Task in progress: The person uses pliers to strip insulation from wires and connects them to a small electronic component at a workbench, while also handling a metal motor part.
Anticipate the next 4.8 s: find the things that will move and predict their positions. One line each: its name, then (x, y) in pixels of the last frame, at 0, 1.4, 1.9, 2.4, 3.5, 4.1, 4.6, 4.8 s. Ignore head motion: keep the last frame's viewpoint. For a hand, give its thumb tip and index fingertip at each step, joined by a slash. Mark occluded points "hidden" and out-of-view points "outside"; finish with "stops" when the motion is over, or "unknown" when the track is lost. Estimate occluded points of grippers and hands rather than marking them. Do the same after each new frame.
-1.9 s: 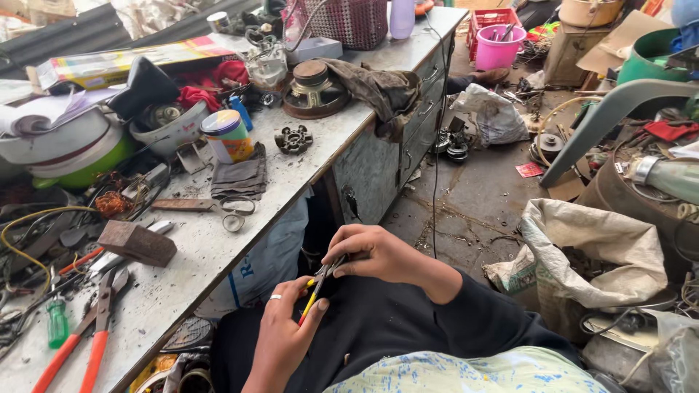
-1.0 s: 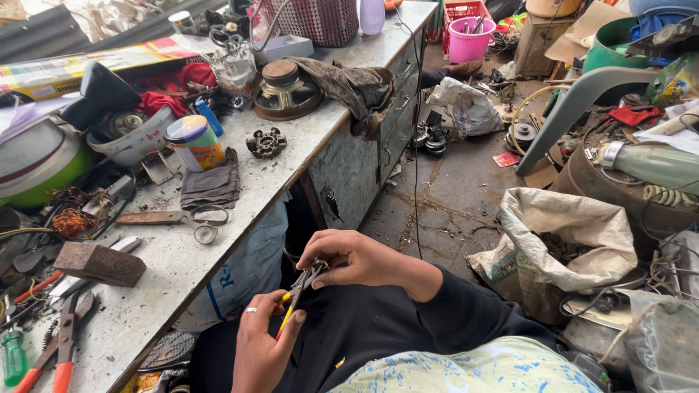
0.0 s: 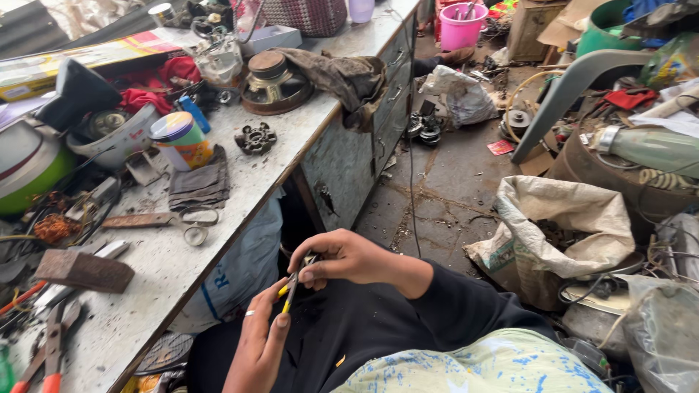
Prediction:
yellow and red handled pliers: (291, 290) (282, 297) (282, 297) (290, 285) (225, 327) outside outside outside
large orange-handled cutters: (48, 351) (48, 351) (48, 351) (48, 351) (48, 351) (48, 351) (27, 373) (64, 370)
small copper-wound component: (309, 259) (305, 260) (302, 257) (309, 252) (241, 278) outside outside outside
left hand: (284, 309)/(281, 281) (290, 313)/(277, 297) (295, 316)/(276, 293) (289, 315)/(269, 291) (236, 348)/(225, 337) outside outside outside
right hand: (305, 273)/(292, 268) (307, 282)/(293, 248) (308, 272)/(300, 252) (316, 263)/(309, 239) (249, 303)/(226, 255) outside outside outside

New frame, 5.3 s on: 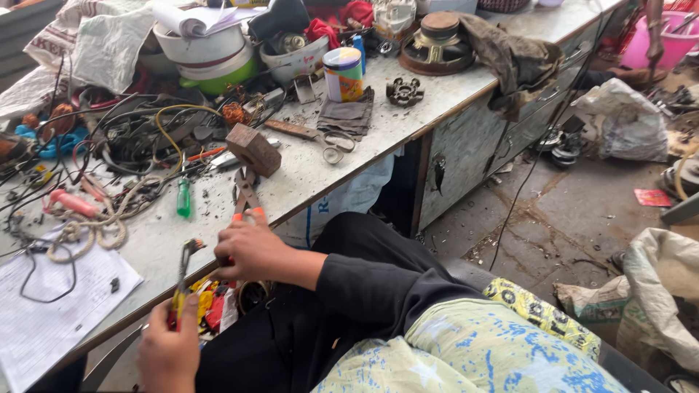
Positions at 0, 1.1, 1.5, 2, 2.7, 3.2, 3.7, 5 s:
yellow and red handled pliers: (181, 284) (203, 252) (210, 248) (212, 249) (216, 248) (217, 249) (204, 252) (195, 181)
large orange-handled cutters: (248, 207) (292, 199) (282, 221) (255, 230) (243, 200) (262, 209) (298, 216) (330, 122)
small copper-wound component: (194, 245) (218, 218) (230, 217) (231, 217) (233, 217) (233, 222) hidden (312, 132)
left hand: (194, 296)/(173, 303) (217, 260)/(186, 271) (222, 255)/(194, 266) (225, 259)/(195, 265) (227, 258)/(196, 264) (230, 259)/(198, 265) (220, 261)/(183, 267) (214, 196)/(189, 183)
right hand: (214, 280)/(227, 262) (312, 224)/(301, 188) (299, 248)/(281, 209) (263, 247)/(250, 208) (259, 225)/(236, 186) (282, 232)/(267, 180) (312, 239)/(309, 192) (315, 136)/(306, 128)

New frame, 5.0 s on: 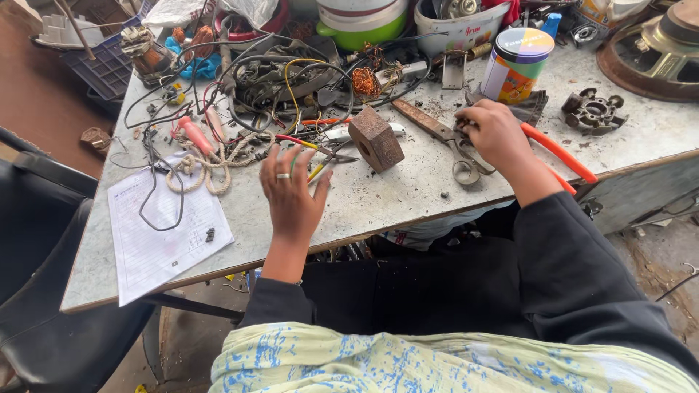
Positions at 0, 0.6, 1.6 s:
small copper-wound component: (463, 123) (419, 286) (357, 335)
left hand: (332, 175)/(312, 156) (423, 305)/(411, 277) (360, 345)/(349, 319)
right hand: (466, 130)/(457, 116) (434, 292)/(425, 273) (367, 330)/(365, 327)

